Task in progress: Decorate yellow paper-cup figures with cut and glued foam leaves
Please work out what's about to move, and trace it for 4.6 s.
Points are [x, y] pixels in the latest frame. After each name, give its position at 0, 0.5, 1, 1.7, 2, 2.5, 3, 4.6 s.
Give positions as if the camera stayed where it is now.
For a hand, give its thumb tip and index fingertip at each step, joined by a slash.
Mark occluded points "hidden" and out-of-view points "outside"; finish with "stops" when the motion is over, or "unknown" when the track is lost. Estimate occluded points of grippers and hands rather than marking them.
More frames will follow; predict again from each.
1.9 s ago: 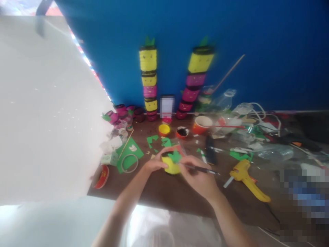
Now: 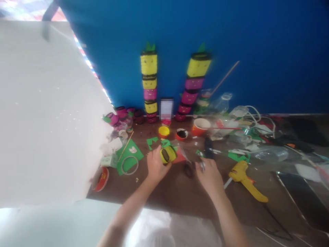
yellow cup with black rim: [168, 154] [171, 158] [172, 159] [172, 160] [170, 159] [172, 159] [172, 158] [174, 163]
green foam leaf crown: hidden hidden [183, 153] [187, 156] [191, 154] [185, 156] [186, 156] [178, 157]
left hand: [169, 162]/[161, 145] [168, 162]/[166, 152] [172, 164]/[163, 152] [173, 165]/[163, 152] [173, 165]/[162, 151] [174, 165]/[164, 152] [173, 165]/[165, 152] [178, 174]/[168, 149]
right hand: [196, 162]/[196, 158] [182, 157]/[180, 155] [187, 154]/[186, 155] [195, 152]/[192, 154] [199, 151]/[196, 153] [190, 154]/[189, 155] [187, 158]/[184, 151] [181, 159]/[181, 151]

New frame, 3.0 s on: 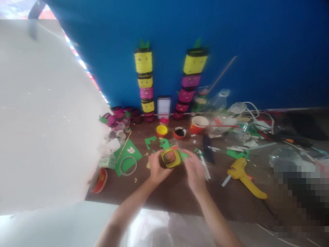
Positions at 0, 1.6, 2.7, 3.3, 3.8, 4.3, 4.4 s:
yellow cup with black rim: [171, 158] [173, 162] [158, 153] [151, 148] [144, 131] stops
green foam leaf crown: [184, 155] [175, 157] [155, 141] [149, 138] [142, 122] stops
left hand: [172, 165]/[163, 151] [176, 174]/[166, 148] [157, 166]/[142, 151] [154, 155]/[139, 135] [149, 135]/[135, 121] [139, 137]/[139, 132] [145, 141]/[143, 136]
right hand: [185, 157]/[182, 150] [179, 159]/[179, 151] [166, 162]/[169, 150] [167, 155]/[170, 141] [188, 169]/[189, 159] [210, 178]/[210, 172] [223, 180]/[224, 175]

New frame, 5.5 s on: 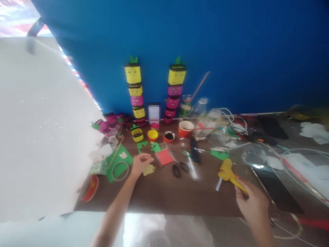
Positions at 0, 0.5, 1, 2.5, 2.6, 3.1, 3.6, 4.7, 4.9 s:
slim dark and silver pen: [188, 165] [188, 165] [188, 165] hidden hidden [187, 156] [176, 164] [167, 170] [168, 171]
pale yellow paper piece: [149, 170] [149, 170] [149, 170] [162, 165] [161, 163] [162, 160] stops
red square paper pad: [165, 157] [165, 157] [165, 157] [162, 166] stops
green foam scrap: [156, 148] [156, 148] [157, 146] [132, 151] stops
left hand: [153, 159]/[150, 156] [158, 152]/[155, 150] [157, 149]/[154, 146] [158, 175]/[162, 168] [157, 172]/[161, 168] [160, 169]/[162, 167] [157, 169]/[161, 166] [155, 170]/[162, 162] [156, 171]/[162, 167]
right hand: [237, 186]/[234, 178] [233, 182]/[230, 176] [156, 174]/[152, 168] [179, 167]/[172, 160] [188, 166]/[183, 161] [188, 162]/[186, 155] [179, 164]/[176, 159] [169, 167]/[161, 166] [170, 167]/[166, 165]

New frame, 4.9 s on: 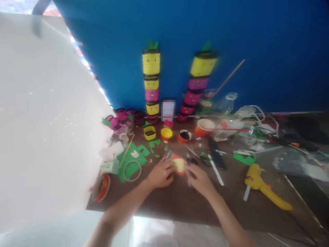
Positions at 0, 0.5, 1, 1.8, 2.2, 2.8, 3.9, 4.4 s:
slim dark and silver pen: [189, 176] [196, 165] [198, 171] [200, 172] [201, 165] [196, 161] stops
pale yellow paper piece: [179, 165] [181, 166] [173, 157] [178, 166] [178, 166] [177, 165] stops
left hand: [172, 175]/[178, 170] [175, 176]/[179, 171] [167, 163]/[170, 158] [177, 181]/[179, 174] [179, 183]/[180, 175] [179, 182]/[183, 171] stops
right hand: [188, 171]/[183, 168] [189, 153]/[184, 150] [191, 156]/[188, 154] [183, 157]/[183, 158] [181, 156]/[188, 166] [179, 155]/[184, 165] stops

